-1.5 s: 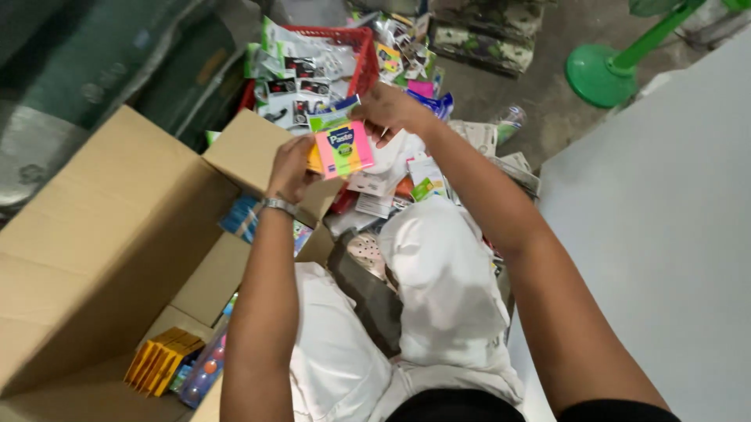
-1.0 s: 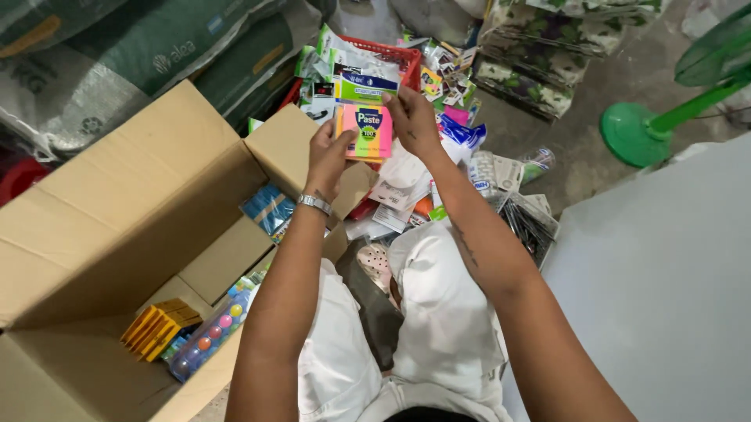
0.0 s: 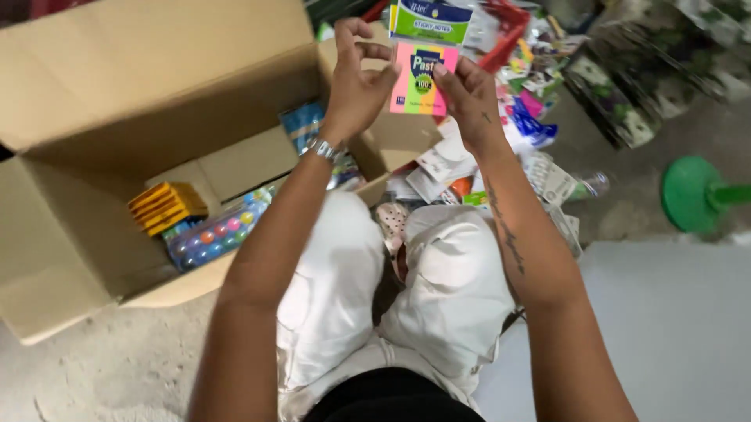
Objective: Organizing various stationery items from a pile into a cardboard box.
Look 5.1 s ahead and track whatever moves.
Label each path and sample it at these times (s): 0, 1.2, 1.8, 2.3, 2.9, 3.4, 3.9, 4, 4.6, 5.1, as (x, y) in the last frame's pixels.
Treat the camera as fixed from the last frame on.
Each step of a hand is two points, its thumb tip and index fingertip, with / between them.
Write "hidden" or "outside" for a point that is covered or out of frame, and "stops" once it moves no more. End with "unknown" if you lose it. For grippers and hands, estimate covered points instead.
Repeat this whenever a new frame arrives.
neon sticky notes pack: (425, 68) (355, 171) (328, 195) hidden hidden hidden hidden hidden hidden hidden
red plastic basket of packets: (481, 29) (481, 29) (481, 29) (481, 29) (449, 43) (433, 53) (419, 67) stops
stack of orange-and-white ruler set packs: (452, 150) (452, 150) (452, 150) (452, 150) (452, 150) (452, 150) (452, 150) (452, 150) (452, 150) (456, 123)
left hand: (397, 68)/(377, 36) (351, 188)/(341, 156) (331, 180)/(320, 158) (415, 130)/(404, 133) (410, 138)/(398, 141) (404, 139)/(394, 143) (401, 136)/(391, 138) (402, 135)/(389, 139) (399, 141)/(386, 145) (395, 143)/(382, 145)
right hand: (440, 69)/(429, 60) (354, 124)/(342, 88) (341, 119)/(349, 64) (445, 146)/(444, 141) (432, 104)/(470, 88) (446, 113)/(473, 93) (443, 130)/(454, 120) (443, 148)/(463, 137) (449, 174)/(471, 167) (428, 152)/(450, 139)

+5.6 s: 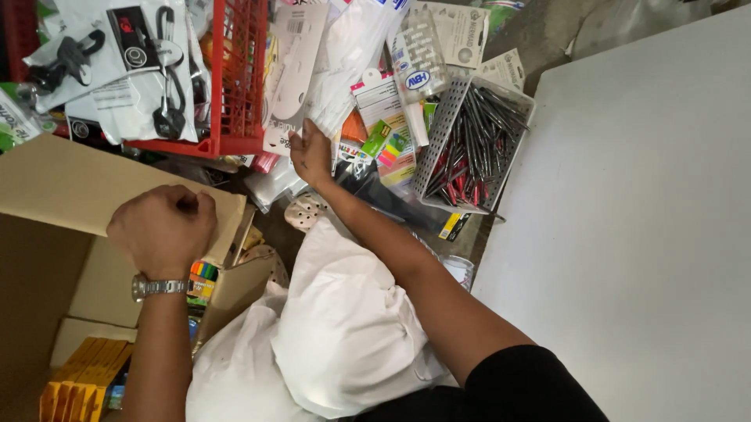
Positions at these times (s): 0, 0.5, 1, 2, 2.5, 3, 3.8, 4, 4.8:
stack of orange-and-white ruler set packs: (293, 70) (297, 68) (122, 172) outside outside (56, 396) (93, 405) (63, 347) outside
left hand: (200, 194)/(192, 206) (202, 196)/(190, 205) (62, 178)/(141, 129) outside outside outside/(19, 249) (24, 296)/(52, 240) outside outside
right hand: (292, 133)/(297, 126) (317, 106)/(320, 102) (354, 150)/(318, 138) (155, 383)/outside (210, 249)/(159, 157) (262, 288)/(254, 237) (56, 356)/outside (106, 281)/(127, 137) outside

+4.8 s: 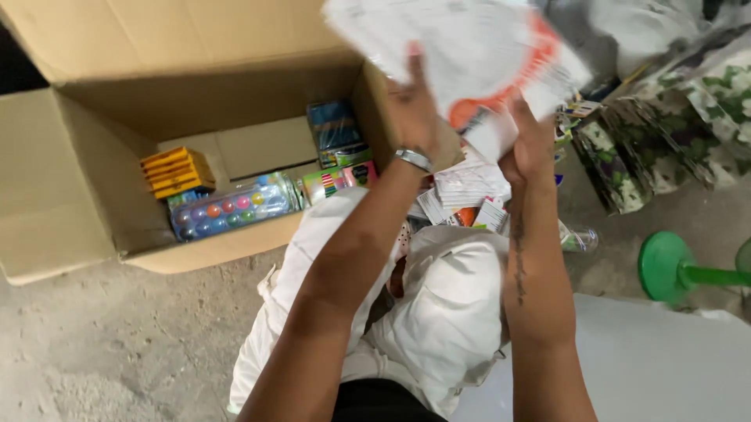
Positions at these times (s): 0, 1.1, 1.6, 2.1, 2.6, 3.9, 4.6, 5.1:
stack of orange-and-white ruler set packs: (464, 53) (322, 122) (200, 142) (201, 152) (202, 151) (197, 174) (225, 162) (225, 162)
left hand: (412, 52)/(407, 45) (283, 136)/(286, 112) (183, 145)/(183, 146) (181, 165)/(180, 161) (172, 155)/(172, 151) (185, 179)/(184, 171) (476, 144)/(481, 132) (462, 143)/(468, 139)
right hand: (525, 96)/(522, 73) (357, 128)/(360, 115) (374, 124)/(366, 105) (375, 119)/(370, 99) (387, 106)/(384, 86) (415, 107)/(427, 100) (487, 192)/(480, 194) (442, 198)/(440, 204)

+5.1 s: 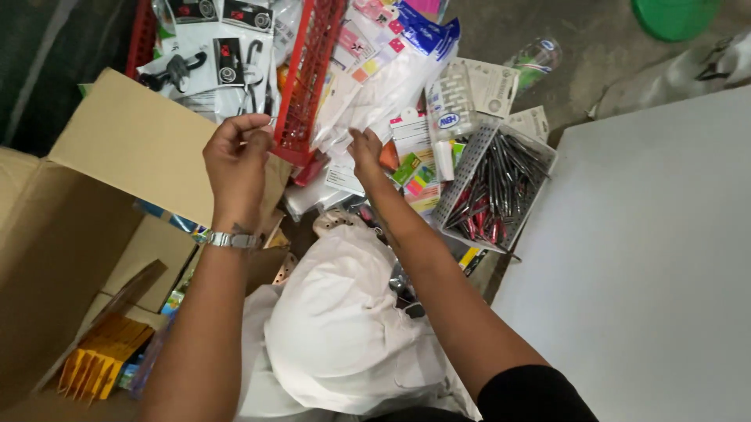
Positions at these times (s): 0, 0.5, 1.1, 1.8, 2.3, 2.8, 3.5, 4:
single orange-and-white ruler set pack: (358, 105) (350, 98) (386, 72) (273, 76) (256, 67) (250, 63) (248, 86) (209, 137)
stack of blue-topped geometry set packs: (397, 80) (397, 80) (397, 80) (397, 80) (397, 80) (361, 64) (421, 104) (383, 207)
left hand: (265, 133)/(267, 120) (281, 121)/(282, 113) (289, 119)/(282, 103) (269, 92)/(267, 97) (252, 87)/(251, 95) (253, 89)/(250, 94) (247, 114)/(242, 109) (271, 162)/(275, 141)
right hand: (352, 126)/(359, 125) (332, 88)/(366, 76) (450, 58)/(443, 67) (400, 120)/(396, 124) (348, 132)/(364, 139) (343, 101)/(363, 101) (439, 142)/(444, 128) (449, 167)/(437, 134)

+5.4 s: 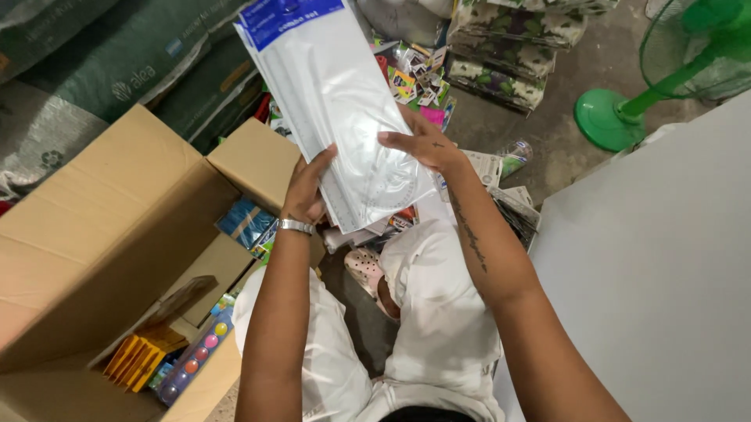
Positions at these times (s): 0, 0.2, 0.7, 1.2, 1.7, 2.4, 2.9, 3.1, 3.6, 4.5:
stack of blue-topped geometry set packs: (334, 105) (329, 117) (310, 129) (314, 110) (279, 107) (260, 102) (247, 107) (242, 105) (252, 85) (227, 106)
single blue-topped geometry set pack: hidden hidden hidden (417, 157) (416, 156) (304, 53) (261, 95) (257, 94) (272, 82) (240, 100)
left hand: (333, 150)/(333, 137) (332, 151)/(324, 138) (300, 142)/(304, 139) (293, 125)/(283, 118) (288, 126)/(261, 137) (286, 127)/(252, 137) (259, 127)/(260, 126) (281, 139)/(259, 126) (261, 126)/(250, 116) (246, 160)/(232, 153)
right hand: (379, 139)/(379, 107) (370, 136)/(363, 117) (397, 126)/(378, 134) (392, 187)/(393, 188) (426, 171)/(428, 179) (384, 101)/(380, 93) (340, 129)/(333, 107) (339, 132)/(332, 105) (313, 132)/(312, 99) (289, 153)/(281, 128)

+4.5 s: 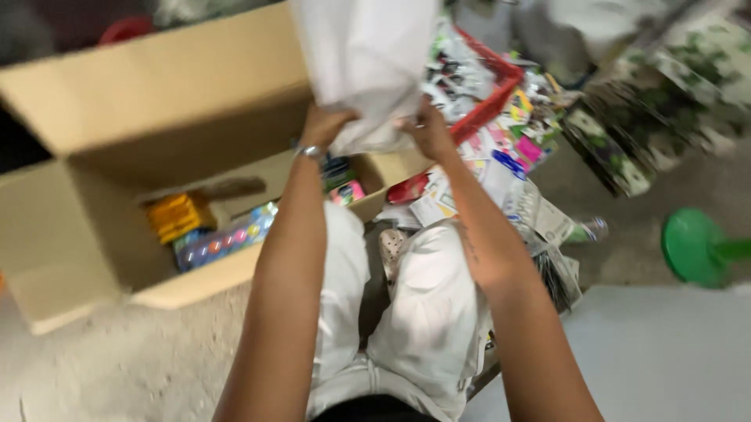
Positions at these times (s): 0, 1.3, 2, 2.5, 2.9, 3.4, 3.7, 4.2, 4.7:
single orange-and-white ruler set pack: hidden hidden hidden hidden hidden hidden (174, 177) (222, 189) (210, 186)
stack of blue-topped geometry set packs: (364, 59) (203, 182) (224, 181) (216, 178) (214, 170) (216, 184) (226, 165) (226, 165) (217, 168)
single blue-topped geometry set pack: (375, 59) (207, 186) (226, 185) (217, 181) (215, 174) (218, 187) (227, 166) (227, 166) (218, 170)
left hand: (355, 112)/(346, 100) (175, 195)/(181, 188) (223, 216)/(212, 180) (193, 197)/(189, 185) (203, 207)/(179, 178) (179, 202)/(174, 205) (167, 184)/(161, 174) (218, 210)/(223, 191) (178, 204)/(180, 197)
right hand: (396, 122)/(400, 97) (310, 199)/(294, 164) (312, 171)/(304, 130) (325, 167)/(316, 119) (323, 161)/(314, 119) (327, 161)/(317, 133) (333, 161)/(322, 133) (332, 162)/(326, 142) (335, 160)/(327, 139)

